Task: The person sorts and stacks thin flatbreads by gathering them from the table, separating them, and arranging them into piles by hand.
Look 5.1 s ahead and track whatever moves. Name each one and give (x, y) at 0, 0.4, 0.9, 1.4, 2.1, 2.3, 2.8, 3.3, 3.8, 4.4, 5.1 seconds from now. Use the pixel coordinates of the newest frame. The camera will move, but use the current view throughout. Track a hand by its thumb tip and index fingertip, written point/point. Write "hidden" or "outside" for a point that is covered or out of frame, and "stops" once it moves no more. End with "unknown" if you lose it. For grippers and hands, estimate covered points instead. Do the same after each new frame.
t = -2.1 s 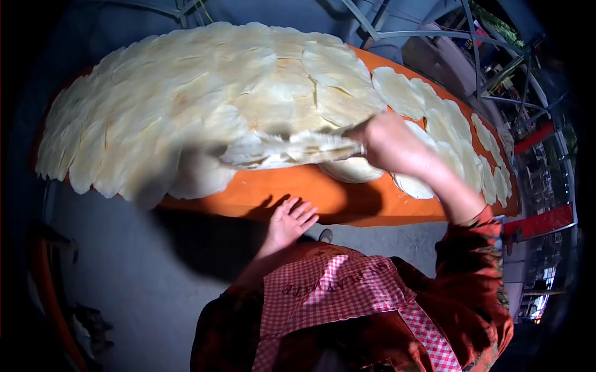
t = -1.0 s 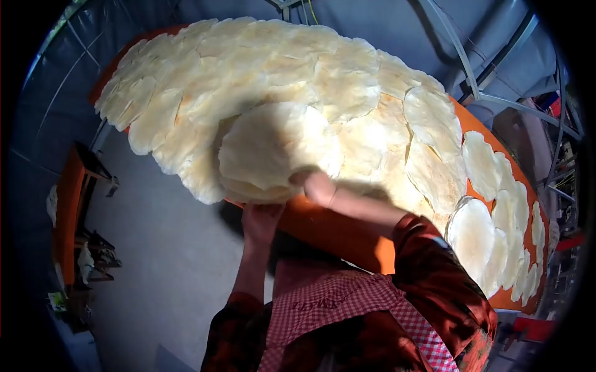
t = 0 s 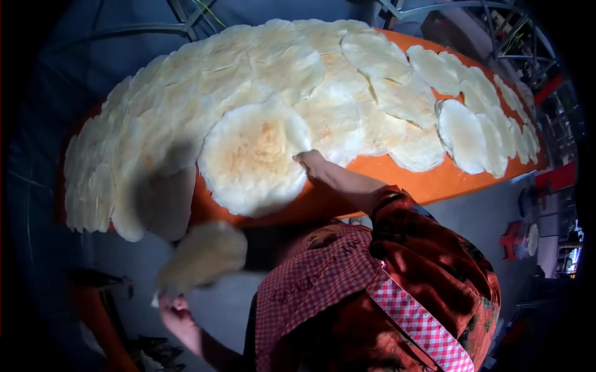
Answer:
single thin flatbread: (203, 256) (79, 184) hidden hidden hidden hidden hidden hidden hidden hidden hidden
bunch of thin pale flatbreads: hidden (334, 124) (337, 120) (393, 89) (413, 86) (405, 64) (369, 108) (365, 105) (356, 89) (374, 72) (361, 95)
left hand: (164, 292)/(163, 286) (119, 196)/(119, 195) (267, 191)/(263, 176) (356, 161)/(359, 160) (389, 151)/(386, 152) (366, 148)/(365, 150) (362, 149)/(361, 150) (351, 137)/(348, 138) (350, 135)/(351, 137) (337, 136)/(336, 139) (343, 118)/(346, 120)
right hand: (290, 153)/(290, 152) (291, 157)/(295, 156) (355, 127)/(360, 131) (412, 80)/(411, 79) (422, 108)/(419, 102) (429, 72)/(425, 70) (387, 143)/(381, 132) (374, 144)/(364, 117) (377, 95)/(372, 90) (409, 71)/(405, 68) (367, 144)/(369, 121)

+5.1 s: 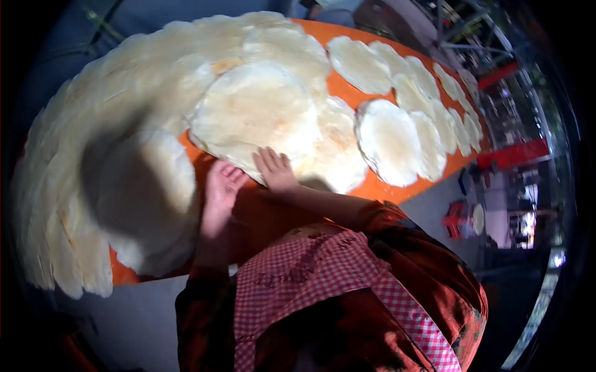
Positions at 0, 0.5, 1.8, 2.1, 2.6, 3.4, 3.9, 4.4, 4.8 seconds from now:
bunch of thin pale flatbreads: (253, 116) (314, 103) (125, 200) (145, 202) (142, 197) stops
bunch of thin pale flatbreads: (284, 51) (284, 51) (284, 51) (284, 51) (286, 36) (167, 63) (198, 51) (244, 59) (274, 76)
left hand: (224, 161)/(230, 159) (296, 192)/(299, 191) (111, 276)/(103, 264) (117, 255)/(106, 254) (230, 120)/(229, 118) (190, 115)/(187, 112) (205, 118)/(204, 115) (212, 87)/(218, 83) (244, 112)/(247, 111)
right hand: (260, 183)/(259, 155) (374, 124)/(365, 113) (153, 159)/(150, 151) (196, 148)/(199, 143) (297, 55)/(292, 49) (187, 64)/(177, 67) (227, 38)/(211, 38) (251, 85)/(248, 75) (301, 101)/(292, 85)

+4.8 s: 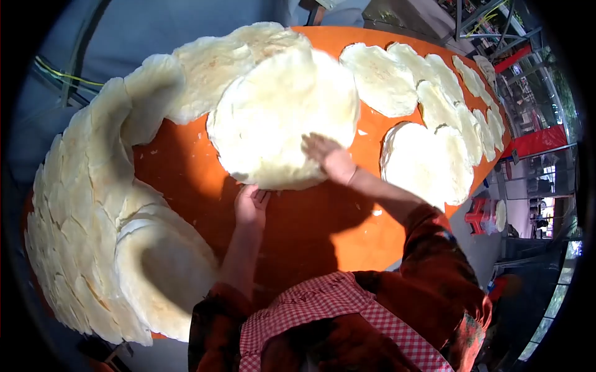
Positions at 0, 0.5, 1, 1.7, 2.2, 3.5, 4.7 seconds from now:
bunch of thin pale flatbreads: (282, 119) (258, 108) (76, 255) (158, 263) (158, 263) (158, 263) hidden
bunch of thin browned flatbreads: (154, 93) (154, 93) (153, 93) (152, 92) (205, 69) (211, 73) (167, 282)
round pale flatbread: (414, 163) (414, 163) (414, 163) (414, 163) (414, 163) (414, 163) (416, 175)
left hand: (253, 184)/(257, 176) (242, 197)/(244, 181) (144, 335)/(138, 326) (246, 191)/(237, 179) (247, 179)/(236, 169) (247, 232)/(231, 219) (311, 327)/(316, 313)
right hand: (320, 159)/(307, 143) (299, 140)/(291, 131) (80, 289)/(77, 272) (161, 114)/(152, 110) (221, 106)/(209, 88) (235, 57)/(232, 53) (439, 223)/(442, 221)

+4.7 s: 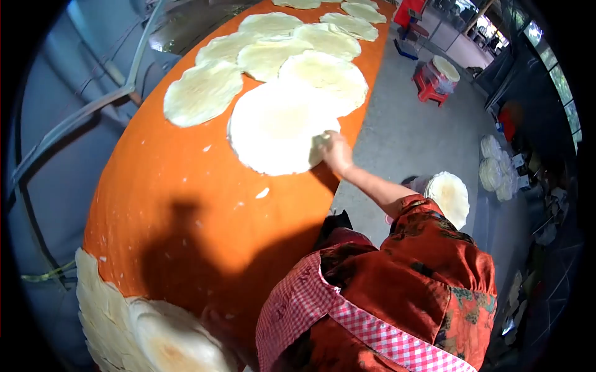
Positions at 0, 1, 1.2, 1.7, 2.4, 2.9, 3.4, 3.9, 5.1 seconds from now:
round pale flatbread: (282, 127) (249, 137) (210, 219) (228, 266) (227, 272) (228, 271) (228, 270) (189, 208) (139, 133)
round pale flatbread: hidden hidden hidden hidden hidden hidden hidden (240, 270) (228, 283)
left hand: (210, 325)/(206, 312) (224, 162)/(235, 134) (216, 265)/(220, 243) (220, 293)/(222, 276) (221, 335)/(215, 314) (241, 318)/(232, 310) (231, 322)/(225, 308) (250, 323)/(243, 313) (244, 330)/(239, 314)
right hand: (320, 147)/(323, 141) (286, 128)/(273, 112) (293, 208)/(269, 193) (254, 321)/(226, 307) (238, 308)/(238, 307) (227, 320)/(232, 304) (226, 309)/(225, 302) (138, 211)/(139, 203) (245, 323)/(245, 310)

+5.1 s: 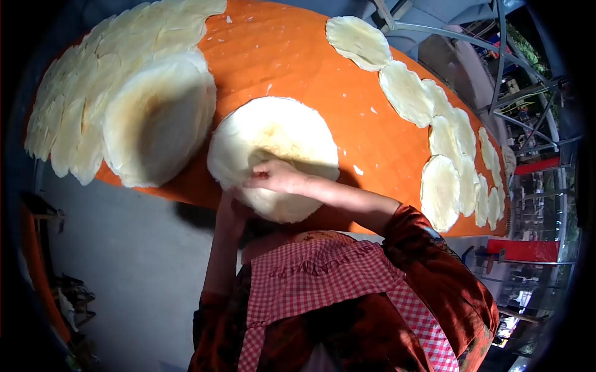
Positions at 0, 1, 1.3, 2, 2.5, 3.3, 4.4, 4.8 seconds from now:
round pale flatbread: (274, 158) (276, 157) (277, 158) (269, 161) (303, 78) (285, 29) stops
round pale flatbread: hidden hidden hidden hidden (269, 161) (270, 156) (366, 166) (374, 165)
left hand: (231, 186)/(244, 177) (253, 186)/(248, 168) (259, 186)/(251, 166) (239, 193)/(238, 182) (223, 203)/(233, 190) (245, 198)/(238, 174) (208, 214)/(209, 195) (221, 199)/(221, 184)
right hand: (248, 186)/(259, 183) (251, 185)/(261, 174) (248, 175)/(257, 174) (287, 145)/(288, 137) (324, 9)/(320, 13) (258, 190)/(256, 176) (359, 167)/(365, 161) (230, 207)/(231, 192)

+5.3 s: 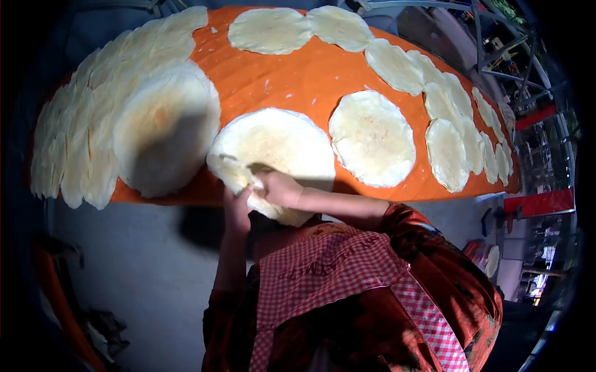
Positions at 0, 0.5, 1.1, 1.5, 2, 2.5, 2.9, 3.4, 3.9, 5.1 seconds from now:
round pale flatbread: (253, 186) (320, 99) (315, 59) (315, 59) (315, 59) hidden hidden hidden hidden hidden
round browned flatbread: (277, 149) (265, 181) (267, 167) (339, 110) hidden hidden hidden hidden hidden hidden
left hand: (245, 188)/(241, 175) (222, 212)/(219, 201) (227, 167)/(219, 148) (349, 144)/(353, 133) (440, 168)/(440, 170) (466, 166)/(463, 164) (504, 165)/(505, 163) (505, 187)/(505, 186) (516, 175)/(515, 173) (518, 165)/(516, 162)
right hand: (259, 187)/(254, 174) (319, 44)/(321, 45) (370, 93)/(372, 92) (396, 192)/(395, 188) (444, 235)/(443, 235) (486, 204)/(483, 205) (493, 218)/(491, 219) (515, 188)/(514, 189) (515, 165)/(513, 167) (520, 169)/(518, 163)

